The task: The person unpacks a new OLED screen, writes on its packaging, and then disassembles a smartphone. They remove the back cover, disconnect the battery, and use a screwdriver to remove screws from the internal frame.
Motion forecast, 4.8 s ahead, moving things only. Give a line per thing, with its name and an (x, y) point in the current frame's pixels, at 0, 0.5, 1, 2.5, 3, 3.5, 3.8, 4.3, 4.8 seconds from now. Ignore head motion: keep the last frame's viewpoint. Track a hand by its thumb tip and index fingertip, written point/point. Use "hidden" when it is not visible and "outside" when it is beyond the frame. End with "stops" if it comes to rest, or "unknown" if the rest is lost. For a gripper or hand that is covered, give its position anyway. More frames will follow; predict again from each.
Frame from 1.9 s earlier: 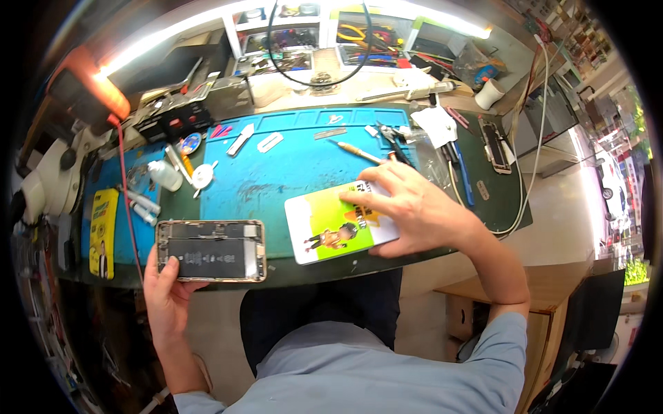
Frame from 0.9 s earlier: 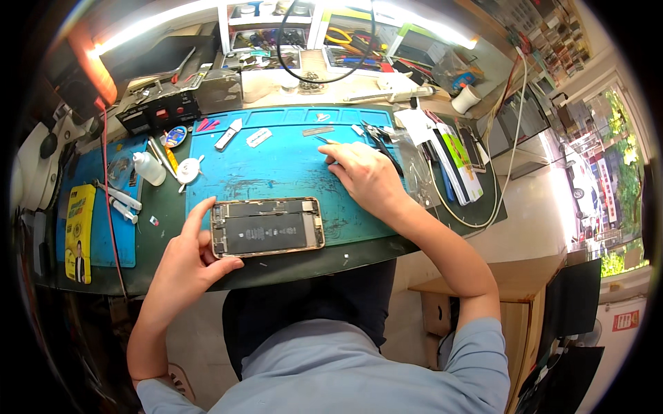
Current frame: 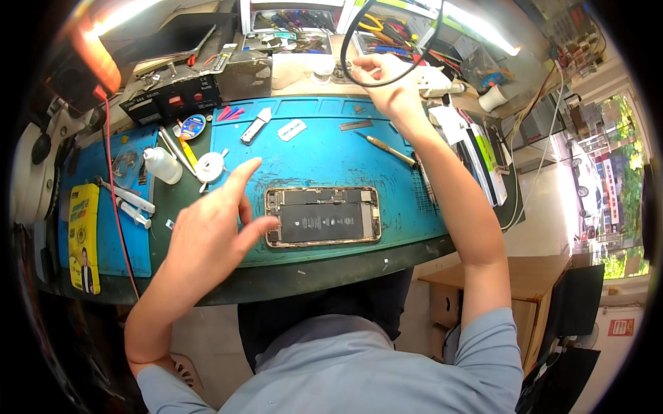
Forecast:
silver screwdriver with copper cap: (426, 183) (426, 183) (432, 160) (396, 111) (402, 116) (394, 137) (408, 122) (345, 177) (329, 185)
left hand: (270, 225)/(259, 165) (295, 239)/(311, 184) (278, 198)/(277, 156) (272, 212)/(278, 202) (267, 230)/(279, 189) (284, 244)/(306, 184) (290, 229)/(304, 174) (287, 210)/(299, 199) (292, 214)/(307, 202)
right hand: (357, 72)/(361, 60) (424, 103)/(419, 95) (439, 170)/(440, 152) (391, 121)/(386, 99) (395, 116)/(395, 95) (392, 148)/(393, 148) (392, 128)/(396, 132) (327, 200)/(326, 145) (318, 204)/(310, 163)

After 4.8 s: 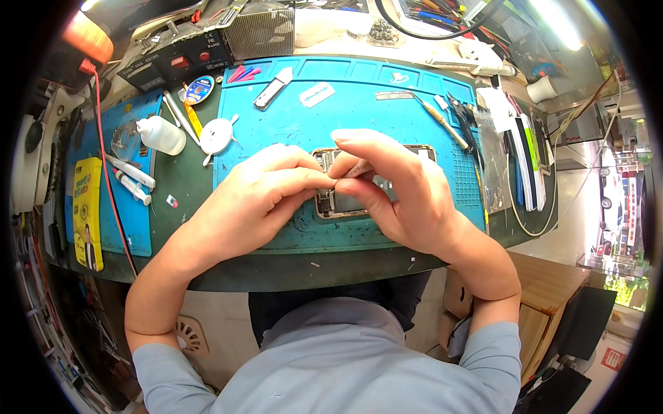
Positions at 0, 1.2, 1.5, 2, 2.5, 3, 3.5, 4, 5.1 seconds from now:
opened smartphone with exposed battery: (375, 182) (375, 182) (375, 182) (375, 182) (375, 182) (369, 174) (376, 164) (360, 194) (364, 208)
silver screwdriver with copper cap: (355, 171) (408, 119) (448, 111) (442, 109) hidden hidden hidden hidden (436, 140)
left hand: (309, 197)/(328, 185) (304, 159)/(314, 107) (322, 230)/(351, 143) (292, 219)/(332, 138) (289, 221)/(331, 137) (291, 211)/(331, 125) (297, 215)/(322, 116) (316, 207)/(322, 146) (284, 168)/(273, 180)
right hand: (340, 189)/(333, 141) (378, 133)/(387, 71) (450, 98)/(466, 56) (438, 109)/(439, 89) (423, 117)/(425, 105) (410, 141)/(406, 133) (418, 123)/(400, 127) (401, 144)/(388, 151) (390, 155)/(375, 171)

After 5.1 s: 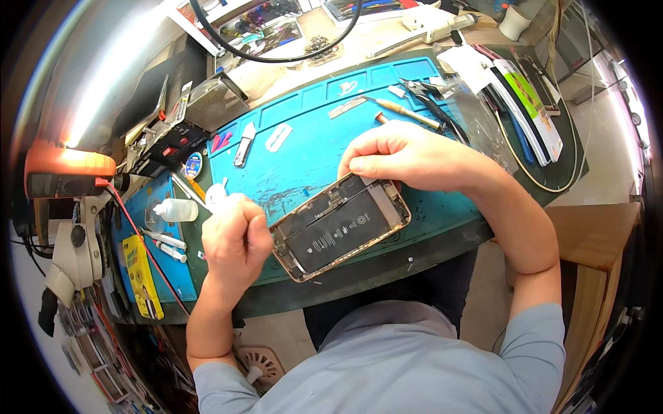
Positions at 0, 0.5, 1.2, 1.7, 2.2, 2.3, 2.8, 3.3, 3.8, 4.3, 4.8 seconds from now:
opened smartphone with exposed battery: (340, 226) (342, 251) (313, 219) (321, 243) (310, 234) (306, 229) (308, 226) (294, 239) stops
green and white screen box: (527, 110) (527, 110) (527, 110) (527, 110) (521, 95) (534, 75) (526, 88) stops
thin metal pry tool with yellow end: hidden (466, 165) (466, 165) (466, 165) (466, 165) (466, 165) (474, 169) (443, 183) (340, 183) stops
left hand: (265, 212)/(258, 224) (297, 245)/(359, 222) (232, 204)/(324, 195) (252, 203)/(332, 208) (253, 184)/(324, 197) (253, 179)/(317, 191) (296, 209)/(306, 187) (298, 226)/(311, 186) (302, 221)/(302, 160) (303, 217)/(302, 160) (303, 218)/(310, 163)
right hand: (349, 170)/(348, 186) (328, 187)/(320, 193) (336, 186)/(342, 172) (365, 181)/(381, 173) (530, 129)/(543, 101) (539, 111)/(552, 89) (477, 156)/(491, 153) (431, 201)/(425, 174) (349, 190)/(359, 183) (350, 188)/(365, 185) (350, 190)/(360, 187)

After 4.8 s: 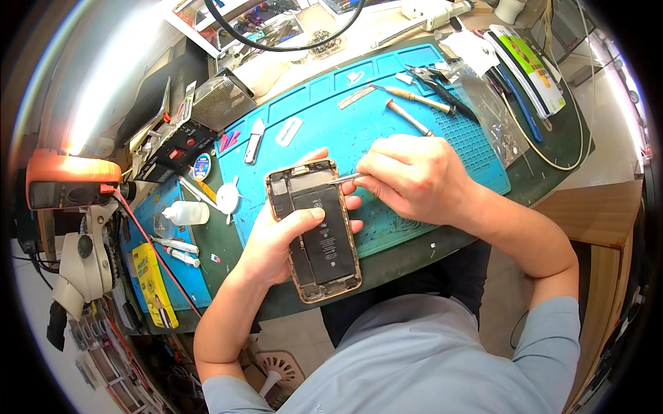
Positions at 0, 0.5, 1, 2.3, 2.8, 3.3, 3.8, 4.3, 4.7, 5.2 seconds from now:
opened smartphone with exposed battery: (314, 231) (315, 233) (319, 232) (317, 232) (318, 236) (317, 240) (325, 224) (323, 219) stops
thin metal pry tool with yellow end: (351, 177) (351, 180) (344, 176) (347, 180) (344, 185) (356, 164) (366, 190) (416, 304) (448, 286) hidden
left hand: (322, 210)/(322, 156) (326, 213)/(324, 158) (330, 211)/(324, 154) (329, 212)/(326, 154) (334, 218)/(334, 158) (329, 214)/(324, 174) (347, 219)/(337, 177) (388, 308)/(395, 302) (445, 285)/(454, 275) (349, 295)/(348, 267)
right hand: (366, 180)/(376, 175) (365, 184)/(377, 179) (361, 183)/(376, 180) (382, 184)/(379, 177) (368, 191)/(374, 183) (373, 170)/(377, 162) (390, 204)/(395, 198) (408, 315)/(408, 298) (461, 281)/(462, 275) (464, 173)/(466, 173)

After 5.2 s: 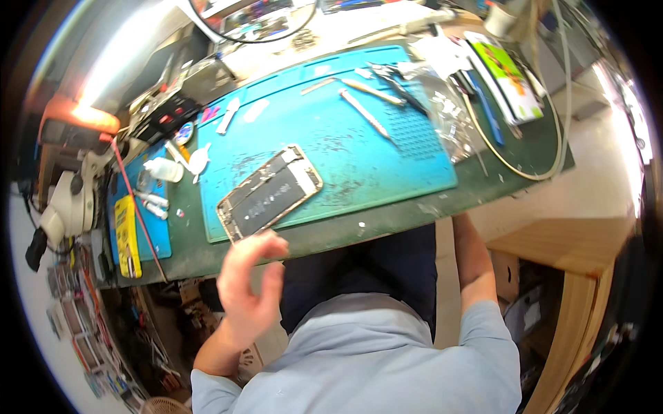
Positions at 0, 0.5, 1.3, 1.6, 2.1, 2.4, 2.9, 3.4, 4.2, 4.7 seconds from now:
opened smartphone with exposed battery: (269, 195) (271, 199) (268, 227) (268, 226) stops
thin metal pry tool with yellow end: hidden hidden (303, 193) (300, 193) (294, 191) (292, 191) (289, 190) (285, 187) (276, 187) (302, 197)
left hand: (276, 265)/(272, 233) (272, 224)/(252, 162) (276, 210)/(268, 177) (275, 208)/(269, 176) (277, 210)/(266, 180) (276, 210)/(266, 179) (277, 212)/(269, 176) (277, 210)/(266, 176) (275, 210)/(270, 177) (276, 212)/(272, 176)
right hand: (439, 181)/(441, 182) (451, 244)/(451, 240) (309, 198)/(310, 191) (307, 197)/(309, 191) (302, 199)/(304, 191) (300, 197)/(303, 190) (295, 197)/(302, 189) (292, 193)/(295, 186) (302, 201)/(292, 189) (299, 200)/(302, 191)

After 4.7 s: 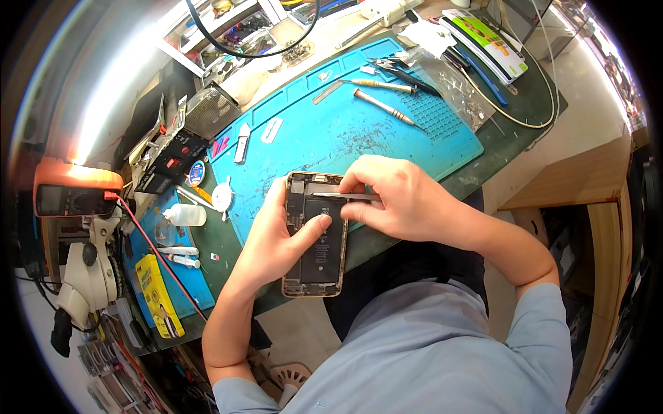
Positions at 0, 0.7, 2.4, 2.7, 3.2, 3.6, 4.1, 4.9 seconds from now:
opened smartphone with exposed battery: (315, 234) (323, 240) (317, 219) (317, 219) (317, 219) (317, 219) (297, 190) (288, 187)
left hand: (327, 218)/(312, 183) (338, 233)/(328, 167) (452, 257)/(450, 259) (475, 239)/(465, 260) (466, 270)/(463, 261) (312, 285)/(283, 267) (261, 218)/(248, 195) (259, 217)/(257, 193)
right hand: (350, 200)/(351, 190) (365, 202)/(369, 190) (478, 254)/(478, 239) (468, 261)/(473, 249) (480, 216)/(483, 224) (450, 151)/(448, 156) (483, 219)/(480, 221) (478, 219)/(476, 221)

